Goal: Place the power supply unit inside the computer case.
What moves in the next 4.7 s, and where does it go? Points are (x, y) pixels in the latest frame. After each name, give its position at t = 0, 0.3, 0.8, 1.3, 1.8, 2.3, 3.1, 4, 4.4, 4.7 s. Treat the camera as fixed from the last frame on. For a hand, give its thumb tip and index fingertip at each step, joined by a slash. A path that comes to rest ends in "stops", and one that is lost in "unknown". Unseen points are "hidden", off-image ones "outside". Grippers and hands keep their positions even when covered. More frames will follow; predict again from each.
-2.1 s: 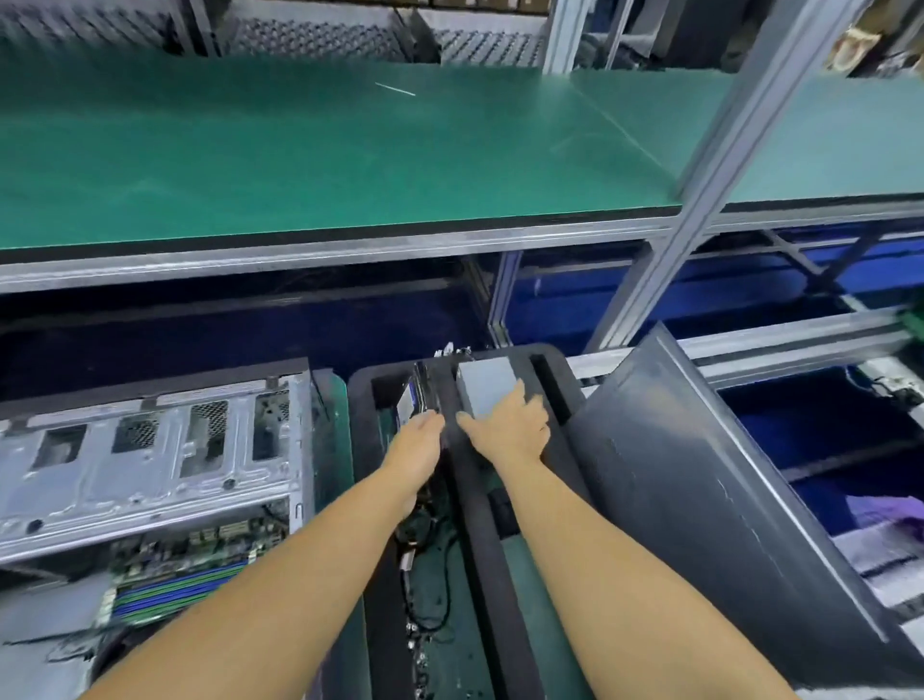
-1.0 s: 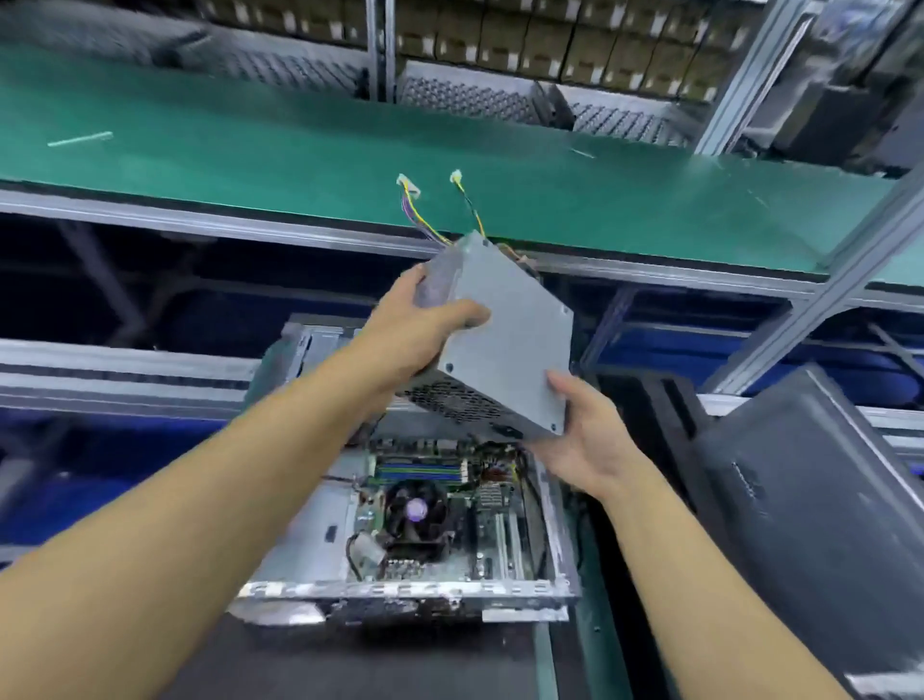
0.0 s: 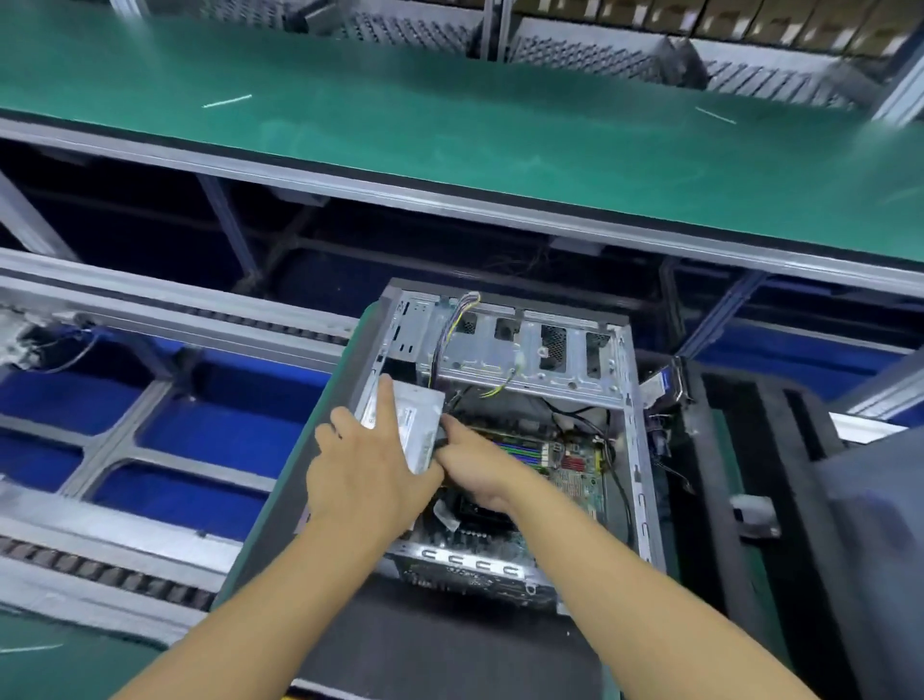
grey power supply unit: (404, 430) (402, 446) (395, 466) (398, 461) (399, 458) (390, 453) (396, 460) (395, 459) (395, 452) (384, 453)
left hand: (443, 447)/(378, 366) (432, 469)/(380, 410) (383, 571)/(386, 418) (363, 523)/(382, 431) (354, 527)/(380, 441) (370, 497)/(376, 420) (374, 516)/(412, 439) (368, 522)/(396, 440) (395, 502)/(405, 427) (390, 463)/(356, 398)
right hand: (433, 464)/(408, 433) (424, 462)/(426, 401) (387, 451)/(416, 415) (402, 417)/(418, 410) (406, 404)/(418, 408) (406, 397)/(411, 413) (429, 395)/(433, 418) (427, 388)/(429, 405) (418, 387)/(425, 399) (398, 402)/(414, 389)

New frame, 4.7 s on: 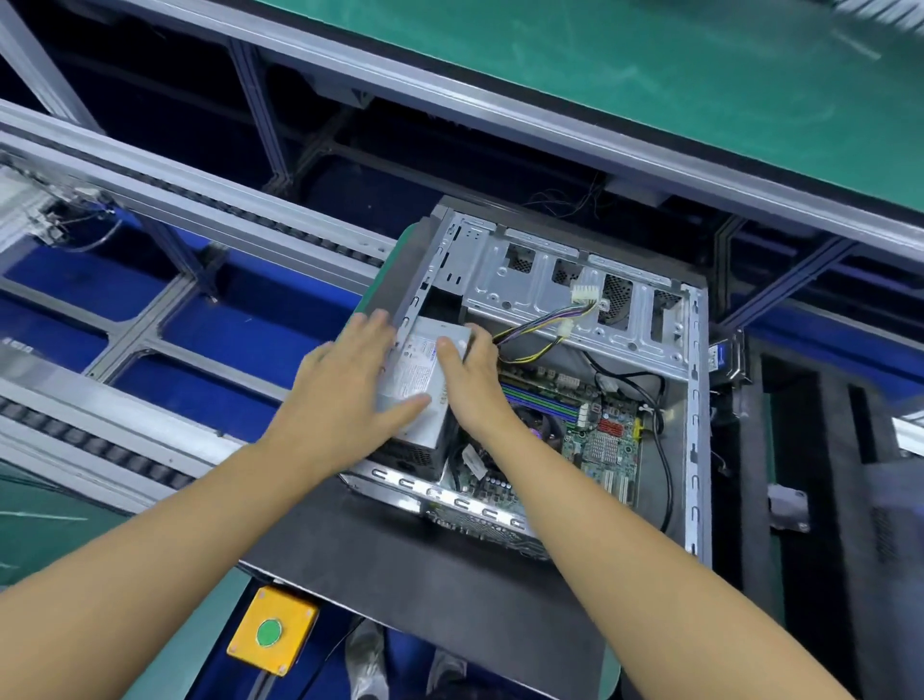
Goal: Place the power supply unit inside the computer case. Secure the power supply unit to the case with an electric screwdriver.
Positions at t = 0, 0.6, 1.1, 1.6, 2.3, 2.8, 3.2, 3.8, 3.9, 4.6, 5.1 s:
grey power supply unit: (420, 390) (426, 386) (420, 405) (418, 418) (413, 399) (411, 387) (402, 411) stops
left hand: (431, 403)/(398, 326) (447, 454)/(412, 327) (390, 488)/(414, 363) (378, 508)/(407, 397) (393, 477)/(413, 371) (408, 490)/(425, 425) (567, 496)/(547, 489) (243, 510)/(271, 506) (129, 562)/(155, 560) outside outside
right hand: (441, 337)/(457, 326) (435, 351)/(454, 348) (418, 363)/(426, 361) (409, 373)/(410, 378) (410, 370)/(444, 334) (417, 431)/(435, 368) (571, 489)/(565, 502) (312, 568)/(281, 575) (212, 618)/(187, 627) outside outside

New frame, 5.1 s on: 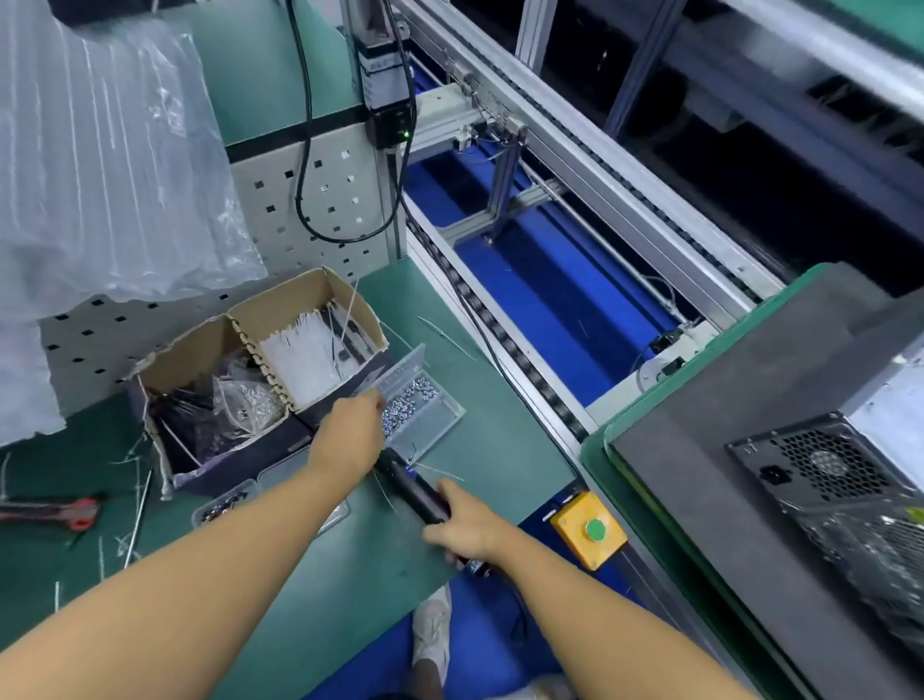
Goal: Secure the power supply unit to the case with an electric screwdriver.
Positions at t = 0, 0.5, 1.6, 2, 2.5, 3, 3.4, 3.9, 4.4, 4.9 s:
black electric screwdriver: (426, 502) (508, 472) (543, 473) (604, 483) (615, 500) (627, 496) (633, 493) (653, 501) (799, 565) outside
small silver screw: hidden hidden (501, 359) (551, 355) (567, 370) (580, 369) (593, 370) (602, 379) (760, 396) (921, 536)
left hand: (363, 410)/(378, 402) (390, 422)/(407, 405) (496, 370)/(494, 361) (551, 357)/(548, 348) (566, 364)/(563, 355) (581, 364)/(570, 351) (593, 365)/(589, 352) (608, 371)/(606, 360) (773, 384)/(777, 394) (921, 519)/outside
right hand: (426, 534)/(432, 508) (489, 490)/(501, 477) (518, 490)/(529, 476) (565, 497)/(577, 469) (575, 505)/(584, 485) (586, 504)/(598, 484) (590, 500)/(605, 479) (610, 515)/(619, 488) (690, 542)/(717, 518) (772, 638)/(803, 626)

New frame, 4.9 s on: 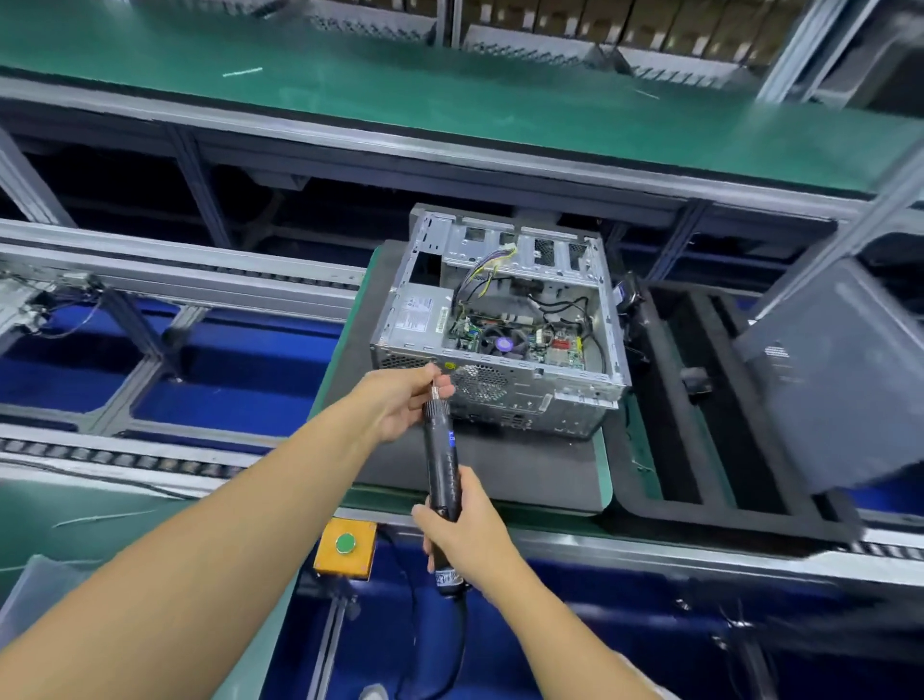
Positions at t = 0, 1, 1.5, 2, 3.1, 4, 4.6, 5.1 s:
black electric screwdriver: (443, 483) (428, 469) (420, 466) (416, 467) (416, 463) (417, 467) (413, 465) (410, 472)
small silver screw: (433, 381) (430, 362) (430, 361) (430, 361) (430, 360) (428, 359) (430, 360) hidden
left hand: (436, 371)/(444, 374) (406, 313)/(399, 338) (430, 329)/(444, 308) (428, 325)/(443, 308) (428, 330)/(444, 307) (467, 314)/(441, 289) (456, 315)/(440, 298) (440, 285)/(446, 267)
right hand: (412, 510)/(428, 484) (396, 478)/(415, 467) (387, 465)/(404, 466) (382, 464)/(400, 465) (388, 461)/(400, 461) (386, 462)/(401, 462) (386, 460)/(399, 466) (380, 481)/(394, 470)

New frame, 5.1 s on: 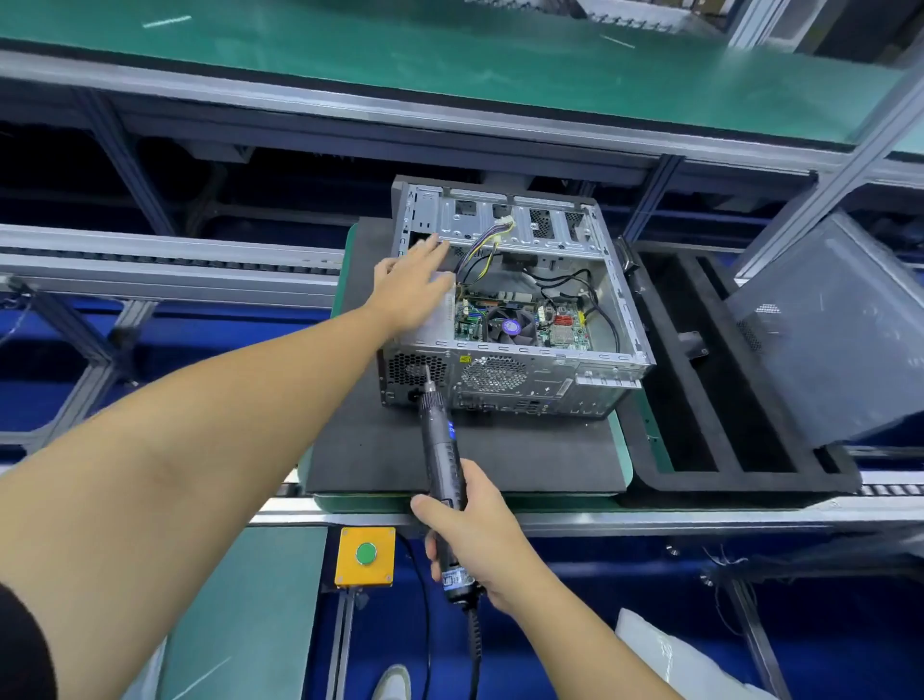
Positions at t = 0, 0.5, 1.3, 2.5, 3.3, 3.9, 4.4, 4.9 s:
black electric screwdriver: (445, 483) (312, 547) (270, 567) (342, 550) (397, 532) (429, 518) (463, 507) (489, 518)
small silver screw: hidden hidden hidden (234, 477) (297, 448) (343, 434) (402, 411) (456, 409)
left hand: (445, 270)/(446, 247) (103, 493)/(123, 507) outside/(97, 696) (219, 487)/(219, 478) (288, 444)/(299, 436) (338, 423)/(349, 414) (402, 406)/(414, 405) (441, 390)/(431, 411)
right hand: (414, 498)/(425, 483) (297, 584)/(292, 544) (251, 600)/(249, 559) (330, 590)/(325, 553) (389, 568)/(385, 530) (420, 554)/(416, 510) (445, 541)/(445, 494) (471, 544)/(474, 508)

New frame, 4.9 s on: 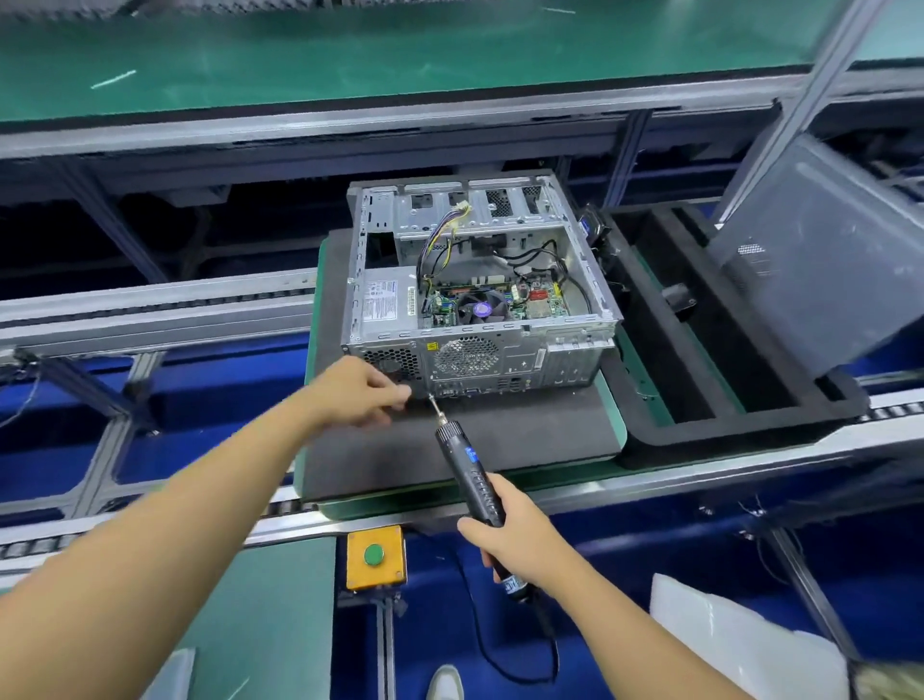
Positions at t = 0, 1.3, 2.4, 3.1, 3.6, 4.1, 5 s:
grey power supply unit: (387, 316) (401, 345) (406, 398) stops
open metal computer case: (479, 289) (474, 307) (473, 346) stops
black electric screwdriver: (478, 498) (471, 519) (509, 583) (504, 581) (503, 581) (503, 585) (338, 647)
small silver screw: (430, 397) (443, 426) (460, 484) (458, 481) (458, 480) (456, 480) hidden
left hand: (412, 381)/(406, 402) (435, 376)/(432, 322) (449, 436)/(438, 378) (451, 434)/(438, 376) (450, 435)/(437, 377) (452, 440)/(438, 373) outside
right hand: (462, 525)/(462, 491) (453, 534)/(457, 516) (499, 612)/(497, 587) (493, 606)/(491, 578) (493, 599)/(498, 588) (489, 612)/(493, 588) (330, 684)/(315, 642)

